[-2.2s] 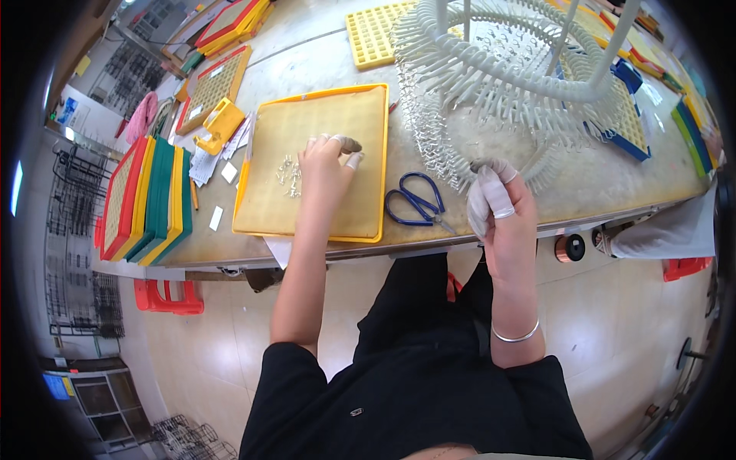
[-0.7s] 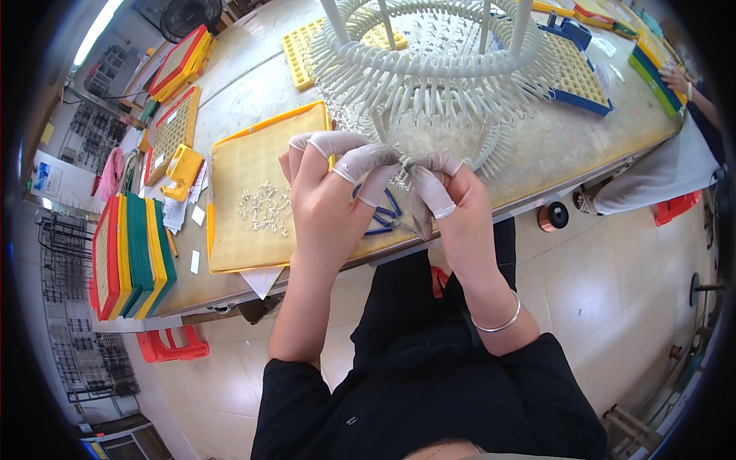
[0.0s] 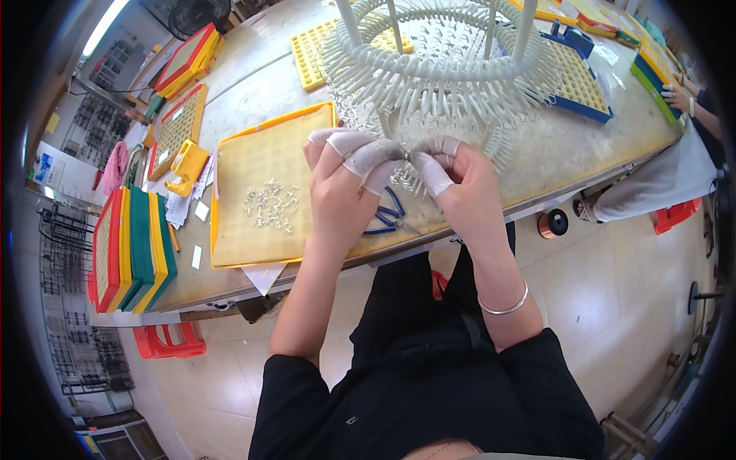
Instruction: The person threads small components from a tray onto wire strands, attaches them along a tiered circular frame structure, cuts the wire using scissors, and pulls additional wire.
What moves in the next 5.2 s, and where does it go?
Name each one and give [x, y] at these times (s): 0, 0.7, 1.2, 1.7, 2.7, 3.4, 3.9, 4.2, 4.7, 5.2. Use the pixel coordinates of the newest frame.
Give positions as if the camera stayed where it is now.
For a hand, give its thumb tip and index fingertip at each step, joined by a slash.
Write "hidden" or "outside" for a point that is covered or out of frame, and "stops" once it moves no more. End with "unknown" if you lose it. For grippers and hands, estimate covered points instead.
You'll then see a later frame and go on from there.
thin wire strand: [408, 156] [419, 168] [420, 171] [401, 177] [406, 176] [414, 171] [409, 166] [413, 172] [425, 176] [423, 174]
small silver component: hidden hidden hidden [399, 180] hidden [412, 165] [408, 164] hidden hidden hidden
left hand: [393, 165]/[393, 149] [280, 187]/[278, 180] [292, 174]/[290, 169] [392, 190]/[386, 171] [387, 196]/[390, 179] [388, 178]/[392, 160] [393, 174]/[395, 158] [393, 176]/[394, 162] [280, 200]/[277, 191] [295, 186]/[292, 178]
right hand: [420, 155]/[417, 153] [430, 167]/[422, 166] [433, 168]/[424, 172] [412, 180]/[405, 177] [412, 180]/[407, 178] [421, 175]/[419, 171] [419, 169]/[413, 171] [427, 169]/[424, 185] [436, 175]/[428, 174] [434, 180]/[424, 175]

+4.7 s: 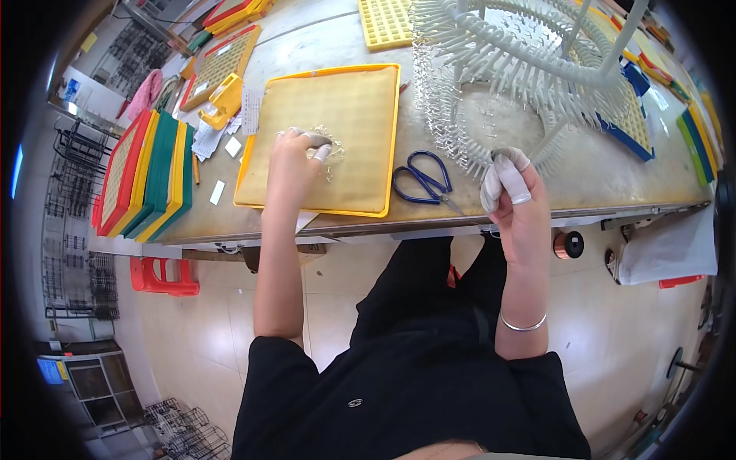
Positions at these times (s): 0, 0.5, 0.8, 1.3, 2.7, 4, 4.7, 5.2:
thin wire strand: [491, 156] [489, 155] [474, 156] [470, 160] [480, 137] [486, 157] [494, 165] [473, 166]
small silver component: hidden hidden [431, 163] [463, 166] [481, 134] hidden hidden hidden
left hand: [324, 149]/[323, 139] [343, 139]/[340, 130] [420, 160]/[421, 151] [458, 176]/[454, 158] [458, 152]/[470, 134] [455, 138]/[459, 140] [344, 148]/[343, 138] [457, 181]/[454, 161]
right hand: [502, 158]/[493, 155] [498, 162]/[489, 156] [489, 165]/[475, 155] [474, 171]/[474, 163] [488, 142]/[484, 138] [497, 163]/[488, 159] [500, 172]/[492, 164] [488, 177]/[477, 168]

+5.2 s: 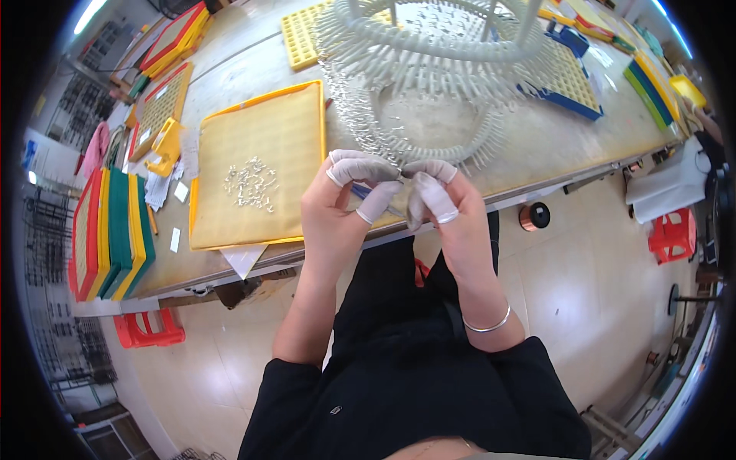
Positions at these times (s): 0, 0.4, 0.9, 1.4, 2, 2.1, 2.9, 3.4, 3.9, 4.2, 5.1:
thin wire strand: [401, 170] [408, 173] [408, 172] [408, 169] [405, 150] [403, 159] [419, 170] [398, 178] [402, 182] [407, 184] [411, 166]
small silver component: [401, 179] [408, 185] [409, 183] [408, 165] [403, 149] [402, 160] hidden hidden hidden hidden hidden
small silver component: hidden hidden hidden hidden hidden hidden hidden [367, 186] [400, 190] [407, 194] [410, 167]
left hand: [388, 189]/[380, 170] [396, 192]/[395, 181] [399, 191]/[395, 177] [388, 172]/[396, 153] [384, 170]/[391, 150] [384, 171]/[390, 152] [270, 187]/[270, 179] [358, 192]/[353, 176] [389, 200]/[390, 183] [391, 198]/[394, 186] [389, 180]/[395, 162]
right hand: [419, 178]/[407, 171] [418, 180]/[411, 174] [417, 182]/[413, 175] [418, 178]/[415, 173] [415, 152]/[411, 146] [416, 160]/[411, 158] [431, 172]/[422, 173] [413, 186]/[403, 177] [411, 186]/[405, 183] [417, 183]/[406, 186] [418, 173]/[416, 165]

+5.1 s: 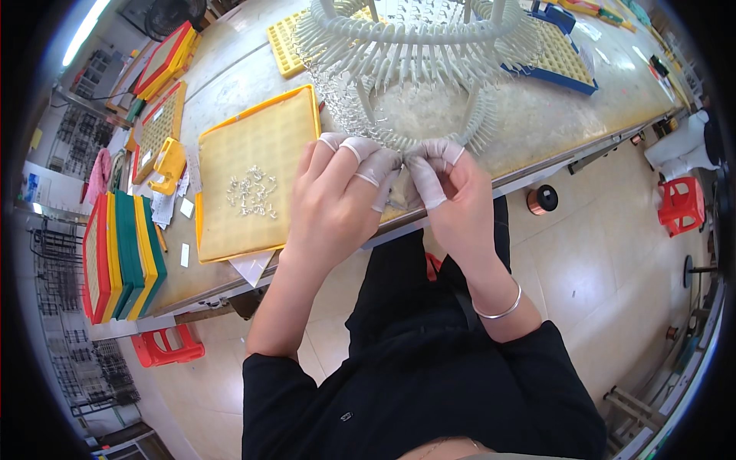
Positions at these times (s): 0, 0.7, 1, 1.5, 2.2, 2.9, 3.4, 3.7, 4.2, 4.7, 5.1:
thin wire strand: [404, 158] [411, 167] [422, 169] [419, 174] [403, 192] [398, 178] [406, 181] [407, 162] [412, 179] [420, 183] [426, 183]
small silver component: hidden hidden hidden hidden [402, 195] [398, 185] [404, 175] [406, 166] hidden hidden hidden
left hand: [384, 174]/[387, 155] [343, 183]/[336, 172] [257, 190]/[253, 186] [287, 181]/[281, 178] [395, 202]/[390, 187] [383, 195]/[386, 180] [379, 186]/[391, 171] [384, 185]/[395, 167] [366, 185]/[362, 174] [299, 184]/[296, 174] [279, 176]/[276, 171]
right hand: [411, 164]/[409, 157] [421, 172]/[410, 171] [435, 175]/[426, 171] [430, 181]/[420, 176] [411, 195]/[407, 188] [409, 194]/[406, 185] [412, 192]/[411, 185] [416, 164]/[415, 154] [421, 186]/[411, 191] [432, 187]/[423, 187] [444, 182]/[429, 186]

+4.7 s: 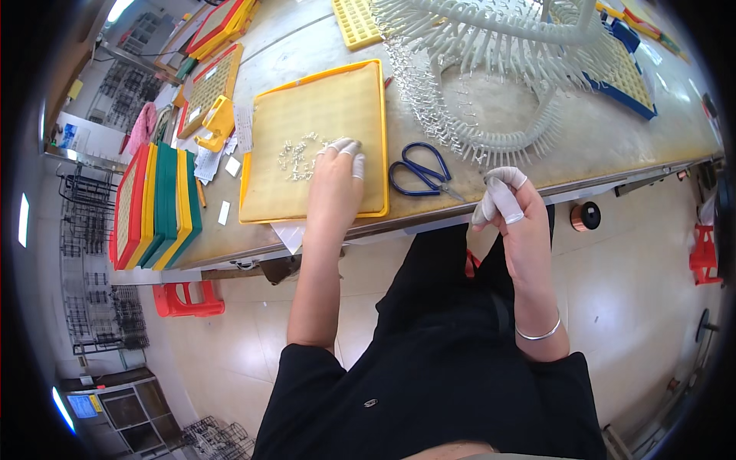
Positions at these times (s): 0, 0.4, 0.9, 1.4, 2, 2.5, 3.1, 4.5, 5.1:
thin wire strand: [484, 175] [491, 176] [484, 182] [478, 188] [476, 199] [476, 204] [476, 185] [491, 184] [487, 180]
small silver component: hidden hidden hidden [460, 197] [474, 203] [475, 212] [476, 175] hidden hidden
left hand: [356, 157]/[354, 146] [336, 145]/[332, 140] [344, 148]/[337, 144] [450, 203]/[442, 187] [458, 209]/[466, 198] [459, 215]/[465, 203] [456, 178]/[470, 168] [342, 146]/[341, 137] [407, 179]/[402, 162]
right hand: [495, 182]/[486, 180] [509, 179]/[493, 180] [503, 184]/[487, 185] [490, 200]/[482, 191] [479, 203]/[481, 196] [481, 203]/[478, 201] [482, 197]/[480, 189] [495, 193]/[495, 188] [497, 206]/[488, 188]

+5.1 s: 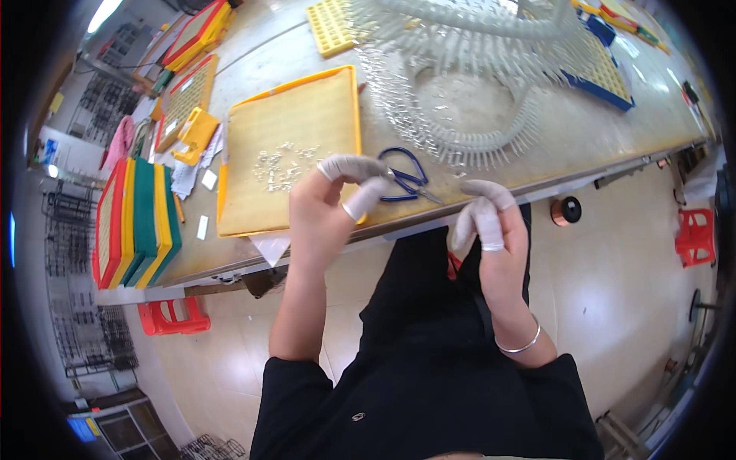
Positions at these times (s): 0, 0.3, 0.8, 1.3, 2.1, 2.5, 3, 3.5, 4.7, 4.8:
thin wire strand: [461, 182] [450, 202] [448, 203] [448, 197] [452, 196] [470, 190] [456, 195] [452, 210] [454, 187] [452, 195]
small silver component: [390, 176] [449, 208] [447, 207] [446, 190] [449, 186] hidden hidden hidden hidden hidden
small silver component: hidden hidden hidden hidden hidden hidden [402, 181] [452, 217] [454, 192] [451, 192]
left hand: [380, 186]/[373, 169] [438, 216]/[434, 200] [428, 211]/[436, 201] [418, 201]/[437, 184] [425, 197]/[429, 186] [307, 157]/[303, 148] [388, 187]/[388, 176] [440, 224]/[440, 210] [433, 205]/[445, 189] [432, 204]/[442, 187]
right hand: [474, 207]/[463, 189] [456, 211]/[452, 199] [453, 212]/[451, 201] [452, 210]/[454, 203] [460, 202]/[450, 210] [475, 202]/[473, 197] [467, 215]/[459, 200] [457, 218]/[453, 212] [464, 192]/[462, 185] [462, 200]/[459, 197]

